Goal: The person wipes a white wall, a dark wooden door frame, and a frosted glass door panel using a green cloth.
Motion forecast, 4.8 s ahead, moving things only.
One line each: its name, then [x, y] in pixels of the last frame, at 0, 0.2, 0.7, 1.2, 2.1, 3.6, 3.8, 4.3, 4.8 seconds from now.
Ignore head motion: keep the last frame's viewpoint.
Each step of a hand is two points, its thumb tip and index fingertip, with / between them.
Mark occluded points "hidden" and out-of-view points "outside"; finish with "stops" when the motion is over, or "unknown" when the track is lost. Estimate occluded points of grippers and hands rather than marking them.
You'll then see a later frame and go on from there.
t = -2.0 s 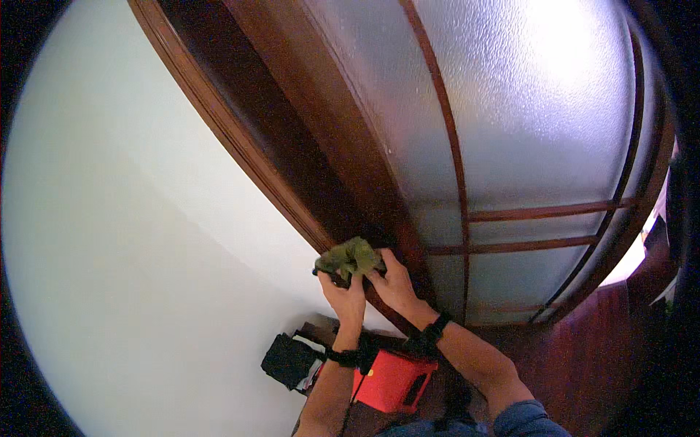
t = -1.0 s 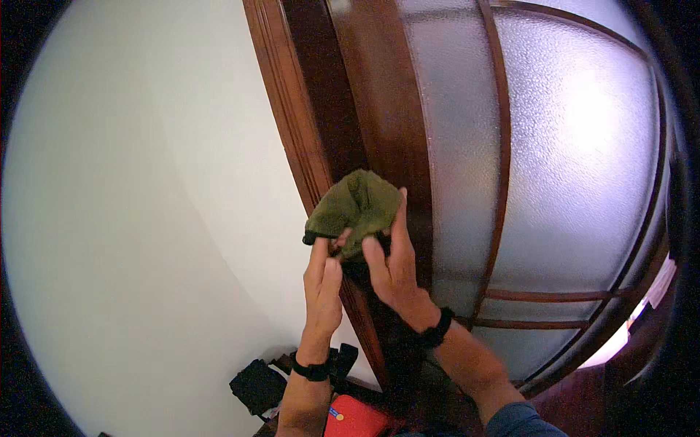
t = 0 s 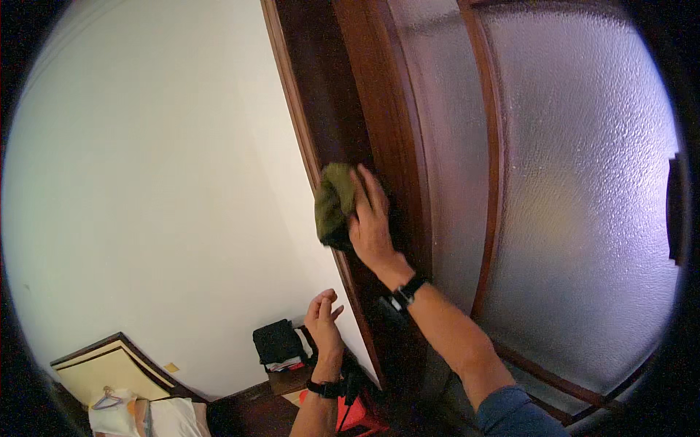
green cloth: [335, 203] [325, 117] [335, 135] [347, 191] [360, 220] [375, 283] [371, 262] [372, 270] [376, 288]
left hand: [325, 297]/[330, 290] [341, 268]/[325, 253] [366, 258]/[338, 242] [365, 258]/[339, 242] [365, 253]/[348, 237] [375, 314]/[360, 303] [371, 293]/[357, 275] [380, 305]/[352, 286] [382, 317]/[360, 299]
right hand: [354, 209]/[355, 172] [345, 111]/[355, 72] [324, 152]/[337, 104] [352, 200]/[347, 163] [347, 247]/[359, 205] [374, 300]/[382, 274] [370, 283]/[386, 253] [371, 292]/[383, 264] [380, 310]/[390, 284]

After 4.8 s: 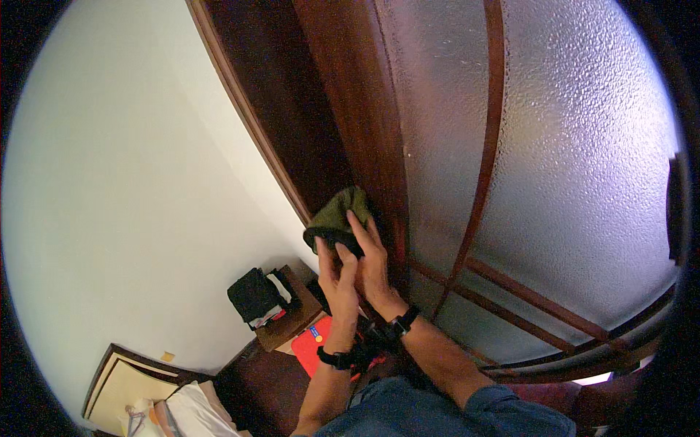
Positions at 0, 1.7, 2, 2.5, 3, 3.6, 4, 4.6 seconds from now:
green cloth: [336, 219] [347, 233] [358, 264] [333, 211] [358, 280] [342, 242] [366, 288] [353, 276]
left hand: [348, 253]/[320, 235] [346, 266]/[344, 260] [361, 290]/[354, 277] [339, 248]/[329, 233] [360, 292]/[356, 285] [336, 268]/[334, 258] [362, 303]/[360, 305] [343, 290]/[345, 288]
right hand: [346, 244]/[350, 211] [353, 256]/[359, 231] [359, 280]/[369, 260] [337, 238]/[347, 212] [361, 290]/[370, 277] [343, 265]/[351, 245] [362, 298]/[376, 288] [350, 290]/[362, 277]

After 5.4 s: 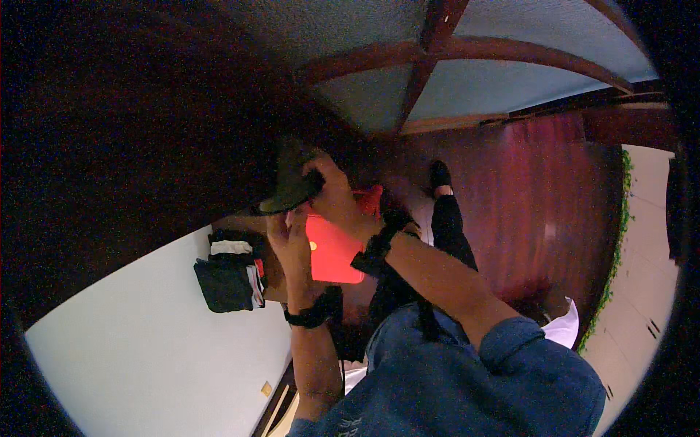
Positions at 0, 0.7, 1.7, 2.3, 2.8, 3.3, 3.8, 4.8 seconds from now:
green cloth: [291, 177] [326, 169] hidden hidden [103, 245] hidden hidden [213, 218]
left hand: [298, 211]/[288, 199] [335, 192]/[331, 185] unknown
right hand: [304, 189]/[304, 172] [325, 172]/[322, 158] unknown

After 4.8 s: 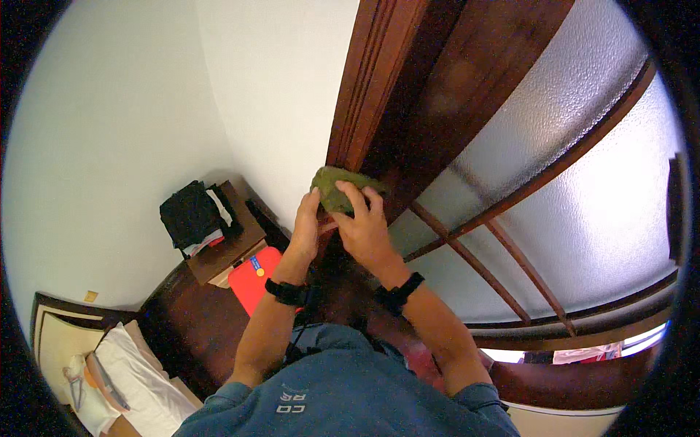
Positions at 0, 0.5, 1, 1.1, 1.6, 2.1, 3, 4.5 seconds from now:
green cloth: [343, 188] [335, 218] [345, 222] [347, 211] [456, 131] hidden [493, 78] [456, 100]
left hand: [314, 187]/[328, 186] [313, 212]/[330, 209] [326, 224]/[336, 221] [325, 218]/[335, 216] [432, 170]/[441, 137] [474, 131]/[473, 95] [435, 130]/[440, 119] [415, 149]/[418, 142]
right hand: [341, 219]/[335, 212] [335, 242]/[329, 237] [339, 254]/[338, 240] [336, 255]/[334, 229] [442, 157]/[491, 126] unknown

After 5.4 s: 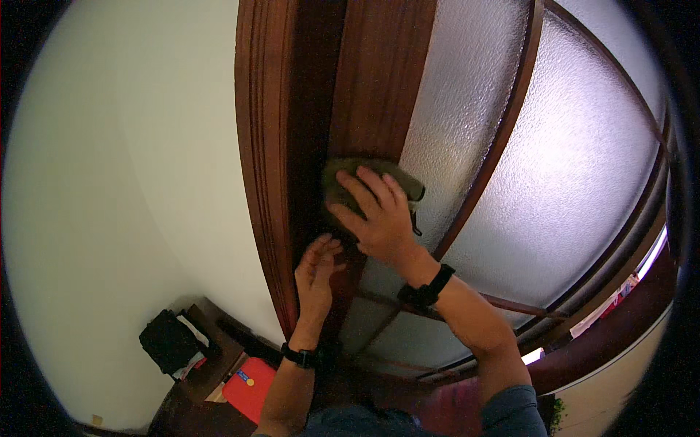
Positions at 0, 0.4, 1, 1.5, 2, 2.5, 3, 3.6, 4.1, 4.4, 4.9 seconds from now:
green cloth: [366, 191] [350, 251] [381, 108] [345, 257] [349, 267] [372, 153] [345, 279] [376, 240] [435, 81] [419, 174] [429, 163]
left hand: [331, 253]/[332, 238] [333, 280]/[332, 270] [333, 288]/[350, 278] [313, 298]/[325, 292] [319, 307]/[334, 306] [335, 311]/[347, 308] [332, 290]/[322, 280] [389, 247]/[358, 223] [450, 82]/[425, 30] [424, 181]/[419, 139] [426, 168]/[435, 126]
right hand: [349, 217]/[336, 207] [339, 281]/[330, 273] [380, 123]/[358, 93] [333, 280]/[324, 272] [349, 286]/[338, 284] [392, 169]/[381, 147] [342, 300]/[335, 291] [422, 282]/[426, 272] [435, 265]/[431, 264] [431, 267]/[427, 265] [426, 272]/[423, 271]

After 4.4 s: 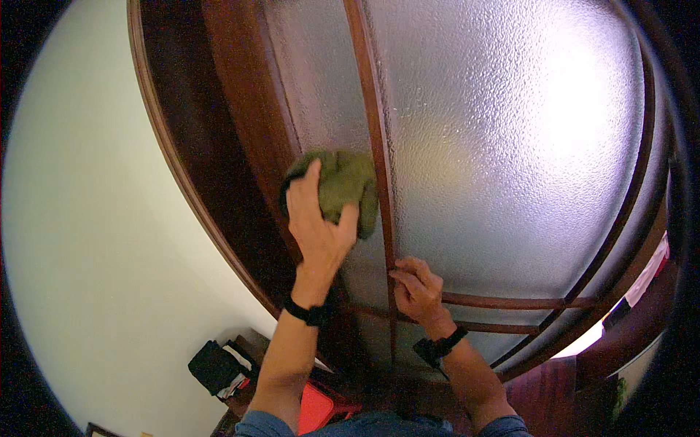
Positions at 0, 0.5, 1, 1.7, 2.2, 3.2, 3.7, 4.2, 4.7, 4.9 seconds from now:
green cloth: [334, 192] [337, 179] [316, 83] [343, 177] [355, 243] [339, 169] [365, 254] [370, 295] [366, 301] [364, 302]
left hand: [346, 196]/[318, 161] [342, 183]/[326, 145] [336, 67]/[288, 29] [377, 189]/[329, 154] [383, 255]/[341, 231] [360, 163]/[334, 131] [385, 260]/[361, 243] [383, 304]/[364, 286] [379, 313]/[353, 295] [377, 310]/[350, 296]

